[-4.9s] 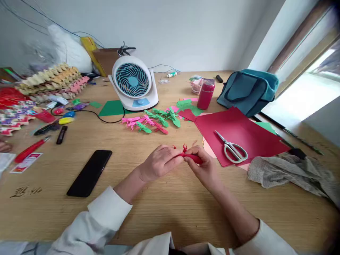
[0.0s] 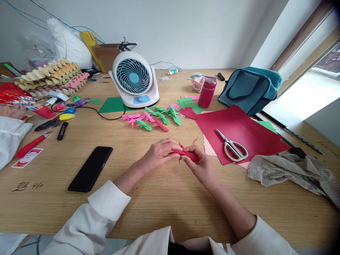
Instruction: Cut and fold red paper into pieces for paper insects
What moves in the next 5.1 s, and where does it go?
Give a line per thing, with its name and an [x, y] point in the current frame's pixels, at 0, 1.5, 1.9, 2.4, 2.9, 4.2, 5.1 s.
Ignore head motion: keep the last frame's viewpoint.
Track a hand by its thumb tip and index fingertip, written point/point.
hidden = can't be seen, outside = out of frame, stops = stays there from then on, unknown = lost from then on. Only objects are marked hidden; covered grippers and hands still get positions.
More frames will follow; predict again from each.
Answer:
left hand: [179, 155]/[182, 152] [181, 157]/[183, 152] [180, 155]/[182, 149] [178, 156]/[181, 152] [178, 159]/[183, 149] [167, 145]/[168, 146] [177, 155]/[180, 152]
right hand: [183, 156]/[184, 152] [182, 156]/[183, 154] [182, 155]/[183, 152] [191, 148]/[187, 148] [188, 151]/[187, 151] [184, 158]/[185, 155] [181, 160]/[181, 156]

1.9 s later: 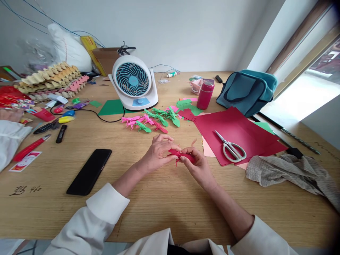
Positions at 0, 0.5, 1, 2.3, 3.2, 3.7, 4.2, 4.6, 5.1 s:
left hand: [179, 157]/[181, 151] [177, 157]/[180, 153] [177, 161]/[182, 150] [166, 147]/[167, 148] [176, 157]/[179, 154] [175, 158]/[175, 158] stops
right hand: [181, 157]/[182, 153] [189, 150]/[186, 150] [187, 153]/[186, 153] [183, 159]/[184, 157] [180, 161]/[180, 157] stops

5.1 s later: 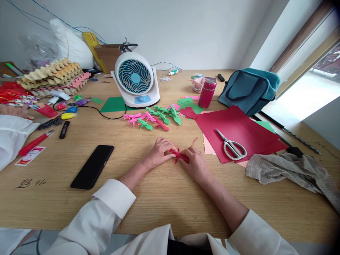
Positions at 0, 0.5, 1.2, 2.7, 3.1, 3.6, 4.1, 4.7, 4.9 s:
red folded paper insect: [180, 156] [180, 156] [181, 154] [174, 125] stops
left hand: [177, 155]/[177, 153] [176, 156]/[178, 152] [166, 149]/[168, 146] [158, 147]/[160, 145] [155, 145]/[158, 145] [153, 144]/[155, 146] [155, 145]/[155, 149] stops
right hand: [180, 158]/[180, 156] [179, 160]/[179, 154] [182, 158]/[182, 156] [176, 131]/[178, 129] [189, 148]/[186, 148] [187, 152]/[184, 155] [189, 160]/[185, 163] [228, 148]/[228, 145] [228, 147]/[230, 145]

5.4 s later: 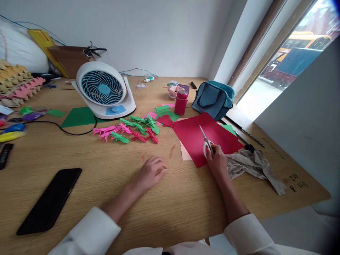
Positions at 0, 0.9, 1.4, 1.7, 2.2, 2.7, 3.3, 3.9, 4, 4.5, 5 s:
white-handled scissors: [207, 142] [215, 139] [220, 138] [235, 141] [217, 141] [211, 146] [209, 150] stops
red paper sheet: [205, 137] [204, 136] [202, 134] [202, 130] [188, 133] [187, 146] [184, 151] [184, 150] [184, 150] [183, 148] [179, 150]
red paper sheet: hidden hidden hidden hidden hidden hidden hidden [171, 175] [171, 176] [174, 185] [174, 185]
left hand: [165, 168]/[166, 170] [200, 164]/[199, 164] [199, 155]/[201, 157] [194, 144]/[191, 145] [163, 143]/[158, 145] [161, 164]/[160, 165] [159, 165]/[157, 167] [160, 167]/[159, 168] [161, 168]/[159, 168] [161, 169]/[161, 164] [157, 168]/[158, 168]
right hand: [208, 149]/[210, 147] [216, 146]/[216, 144] [220, 145]/[221, 144] [234, 147]/[234, 144] [217, 147]/[219, 144] [213, 152]/[213, 148] [197, 178]/[193, 177] [190, 177]/[187, 177] [189, 177]/[188, 179] [193, 174]/[190, 175] [226, 164]/[226, 158]

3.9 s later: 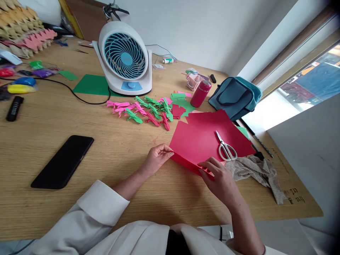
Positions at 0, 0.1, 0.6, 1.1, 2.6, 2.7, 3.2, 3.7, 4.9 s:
red paper sheet: [198, 142] [197, 142] [198, 140] [194, 141] [130, 143] [131, 143] [133, 146] [135, 149] [137, 147]
red paper sheet: [186, 164] [186, 164] [187, 174] [187, 174] [197, 146] [199, 146] [201, 143] [202, 140] [204, 138]
left hand: [175, 154]/[172, 154] [175, 154]/[172, 154] [175, 155]/[174, 151] [175, 154]/[173, 154] [90, 135]/[94, 131] [91, 135]/[94, 130] [95, 137]/[95, 129] [97, 138]/[96, 131] [101, 138]/[101, 132]
right hand: [202, 169]/[198, 169] [202, 169]/[199, 170] [209, 167]/[204, 168] [245, 164]/[243, 159] [188, 181]/[185, 164] [190, 179]/[188, 162] [187, 166]/[187, 153] [183, 156]/[186, 145] [225, 152]/[229, 152]

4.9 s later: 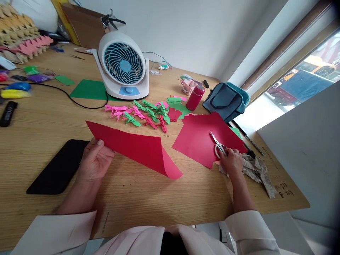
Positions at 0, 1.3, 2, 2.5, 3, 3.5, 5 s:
white-handled scissors: [218, 146] [220, 145] [200, 150] [213, 145] [214, 148] stops
red paper sheet: [137, 149] [136, 147] [133, 146] [133, 147] [139, 149] [152, 166] [163, 151]
left hand: [103, 140]/[102, 135] [103, 138]/[101, 132] [98, 138]/[99, 133] [100, 138]/[101, 133] [102, 141]/[101, 137] [115, 158]/[120, 158] [102, 146]/[123, 157]
right hand: [220, 152]/[224, 152] [222, 150]/[224, 151] [203, 155]/[206, 153] [212, 149]/[217, 149] [188, 170]/[184, 160] [179, 174]/[171, 169] [182, 160]/[177, 157]

